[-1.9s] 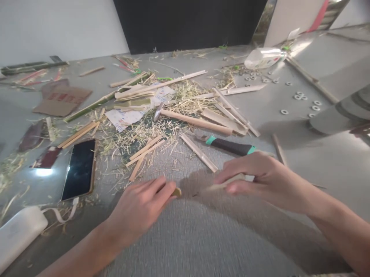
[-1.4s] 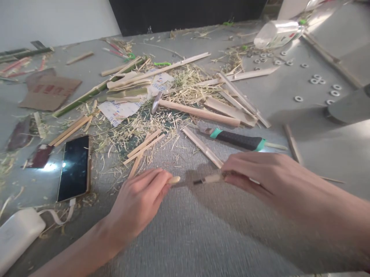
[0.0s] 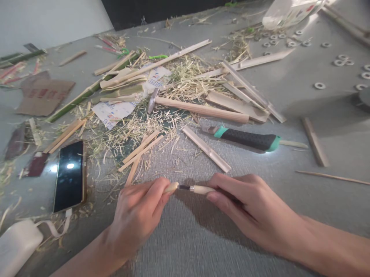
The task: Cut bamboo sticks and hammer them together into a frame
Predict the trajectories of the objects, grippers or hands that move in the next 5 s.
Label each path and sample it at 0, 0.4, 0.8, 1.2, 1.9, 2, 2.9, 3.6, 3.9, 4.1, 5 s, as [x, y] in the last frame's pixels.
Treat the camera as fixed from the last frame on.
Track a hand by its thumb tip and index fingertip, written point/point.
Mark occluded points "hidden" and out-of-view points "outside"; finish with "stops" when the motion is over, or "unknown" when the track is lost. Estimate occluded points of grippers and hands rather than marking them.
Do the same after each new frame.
short flat bamboo strip: [170, 188] [171, 187] [171, 187] [171, 188] [172, 188] [172, 188] [177, 192] [180, 203] [181, 197] [180, 191] [178, 189]
small wooden-handled carving chisel: [206, 190] [206, 189] [206, 190] [206, 190] [203, 190] [203, 190] [206, 191] [210, 199] [217, 193] [215, 191] [211, 191]
left hand: [169, 188]/[170, 191] [169, 188]/[168, 193] [169, 187]/[170, 190] [170, 187]/[169, 191] [172, 189]/[170, 195] [170, 189]/[170, 196] [171, 192]/[170, 202] [171, 198]/[170, 211] [179, 201]/[177, 200] [176, 194]/[177, 195] [176, 194]/[177, 194]
right hand: [208, 196]/[217, 205] [208, 194]/[212, 204] [208, 194]/[215, 205] [209, 195]/[218, 207] [209, 200]/[220, 208] [207, 197]/[222, 210] [212, 195]/[224, 203] [213, 200]/[231, 210] [220, 200]/[227, 204] [219, 198]/[219, 198] [219, 196]/[213, 194]

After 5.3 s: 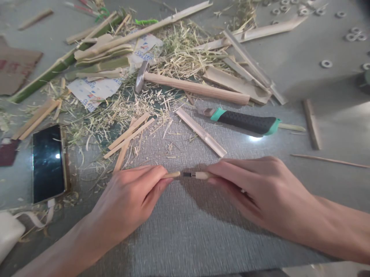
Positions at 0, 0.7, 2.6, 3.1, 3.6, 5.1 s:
small wooden-handled carving chisel: [205, 176] [206, 176] [197, 179] [196, 178] [198, 176] [205, 179]
left hand: [168, 180]/[168, 182] [167, 180]/[163, 187] [153, 185]/[158, 191] [152, 183]/[156, 192] [147, 185]/[157, 193] [163, 185]/[164, 180]
right hand: [216, 183]/[208, 180] [214, 182]/[208, 180] [208, 188]/[200, 184] [204, 185]/[204, 187] [213, 181]/[208, 185] [213, 185]/[198, 178]

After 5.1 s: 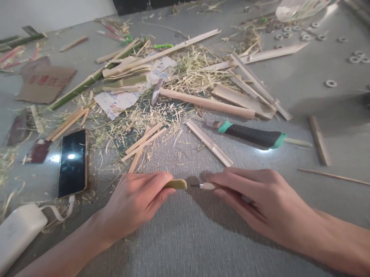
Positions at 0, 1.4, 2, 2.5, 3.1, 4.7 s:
wooden-handled hammer: [203, 102] [203, 102] [203, 102] [203, 102] [203, 102] [192, 100]
left hand: [174, 189]/[173, 185] [178, 189]/[170, 189] [178, 188]/[168, 192] [172, 192]/[173, 190] unknown
right hand: [220, 193]/[206, 185] [216, 192]/[208, 192] [215, 189]/[221, 197] unknown

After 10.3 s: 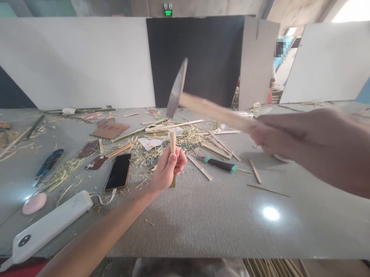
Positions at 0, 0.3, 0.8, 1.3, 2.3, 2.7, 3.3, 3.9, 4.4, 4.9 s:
short flat bamboo strip: [173, 181] [173, 181] [173, 182] [174, 181] [190, 166] [189, 175] [183, 175] [186, 180] [188, 184] [189, 187]
small wooden-handled carving chisel: [173, 144] [173, 144] [174, 145] [174, 146] [201, 155] [198, 172] [205, 174] [206, 179] [207, 181] [208, 183]
wooden-handled hammer: [223, 115] [222, 114] [222, 111] [222, 109] [209, 155] stops
left hand: [176, 153]/[177, 160] [175, 153]/[177, 161] [176, 154]/[177, 163] [177, 154]/[177, 163] [191, 171]/[193, 169] [186, 180]/[184, 171] [187, 179]/[175, 180] [188, 183]/[178, 185] [189, 187]/[179, 187] [190, 189]/[178, 189]

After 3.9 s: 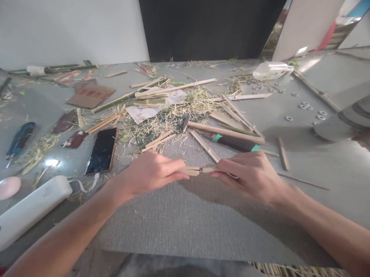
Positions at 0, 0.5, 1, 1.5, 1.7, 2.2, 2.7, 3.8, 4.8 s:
short flat bamboo strip: [186, 171] [188, 176] [189, 180] [190, 185] [190, 185] [183, 165] [174, 185] [186, 178] [183, 165]
small wooden-handled carving chisel: [216, 170] [216, 173] [218, 177] [219, 179] [219, 179] [225, 161] [218, 173] [211, 171] [207, 167]
left hand: [188, 177]/[174, 177] [189, 182]/[175, 179] [190, 186]/[174, 182] [189, 189]/[176, 183] [191, 191]/[178, 183] [182, 171]/[187, 163] [190, 175]/[195, 183] [194, 175]/[189, 181] [189, 167]/[184, 169]
right hand: [215, 173]/[220, 176] [217, 177]/[219, 178] [218, 179]/[224, 181] [220, 182]/[224, 183] [220, 181]/[224, 181] [222, 163]/[226, 165] [216, 177]/[224, 178] [212, 176]/[213, 174] [209, 170]/[218, 177]

